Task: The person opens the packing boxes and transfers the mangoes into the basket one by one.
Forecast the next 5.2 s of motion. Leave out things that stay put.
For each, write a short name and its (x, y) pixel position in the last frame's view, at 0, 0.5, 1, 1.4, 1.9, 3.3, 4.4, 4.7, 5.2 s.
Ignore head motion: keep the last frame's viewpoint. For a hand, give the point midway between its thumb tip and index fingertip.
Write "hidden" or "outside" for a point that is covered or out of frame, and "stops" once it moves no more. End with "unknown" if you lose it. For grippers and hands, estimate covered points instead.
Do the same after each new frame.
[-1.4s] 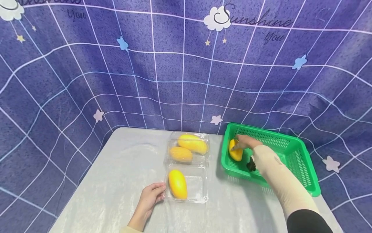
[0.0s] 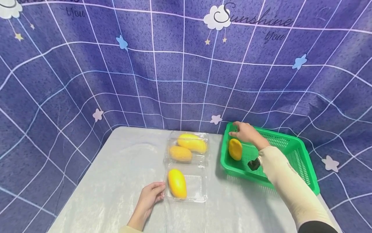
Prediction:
right hand: (227, 128) (219, 126) (210, 129) (201, 134) (195, 140) (179, 168) (172, 183) stops

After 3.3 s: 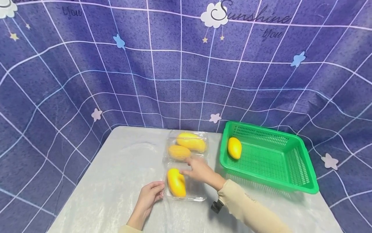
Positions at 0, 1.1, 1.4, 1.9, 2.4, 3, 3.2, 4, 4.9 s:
large yellow mango: (176, 183) (175, 181) (175, 181) (175, 182) (176, 182) (177, 182) (178, 182) (180, 173) (192, 150)
right hand: (178, 167) (171, 182) (171, 182) (170, 182) (171, 183) (173, 183) (173, 182) (174, 170) (186, 148)

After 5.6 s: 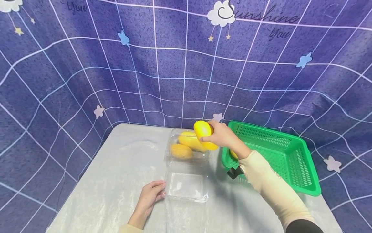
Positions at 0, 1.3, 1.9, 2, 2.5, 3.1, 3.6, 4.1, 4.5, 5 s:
large yellow mango: (205, 134) (237, 129) (243, 135) (244, 136) (249, 142) (251, 146) (251, 150) stops
right hand: (199, 131) (233, 126) (239, 134) (240, 135) (243, 140) (247, 144) (247, 148) (246, 148) (246, 146) (247, 145)

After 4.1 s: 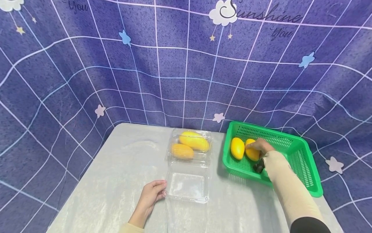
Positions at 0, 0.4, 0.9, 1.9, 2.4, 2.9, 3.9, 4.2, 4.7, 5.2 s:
right hand: (247, 148) (247, 146) (248, 145) (243, 137) (239, 135) (234, 135) (224, 146) (220, 152) (214, 162) (210, 174)

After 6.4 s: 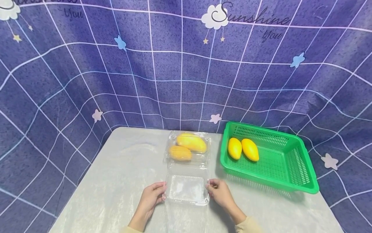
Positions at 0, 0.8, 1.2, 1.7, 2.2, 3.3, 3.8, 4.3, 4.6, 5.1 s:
open clear plastic clamshell box: (187, 177) (162, 167) (146, 163) (136, 165) (127, 167) stops
left hand: (162, 185) (136, 179) (122, 175) (106, 174) (97, 177) (99, 167) (119, 158) (138, 152) (149, 151) (159, 149)
right hand: (202, 186) (177, 176) (162, 171) (147, 170) (138, 173) (146, 169) (153, 163) (169, 155) (179, 149) (193, 143)

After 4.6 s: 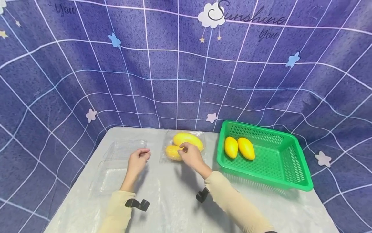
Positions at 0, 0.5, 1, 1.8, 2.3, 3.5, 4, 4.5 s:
closed clear box of two mangoes: (183, 144) (183, 144) (183, 147) (183, 146) (183, 147) (182, 159) (182, 165) (182, 167)
left hand: (145, 151) (156, 149) (158, 147) (160, 149) (159, 151) (155, 165) (155, 171) (155, 173)
right hand: (175, 149) (190, 142) (195, 144) (198, 146) (197, 146) (197, 159) (197, 167) (198, 169)

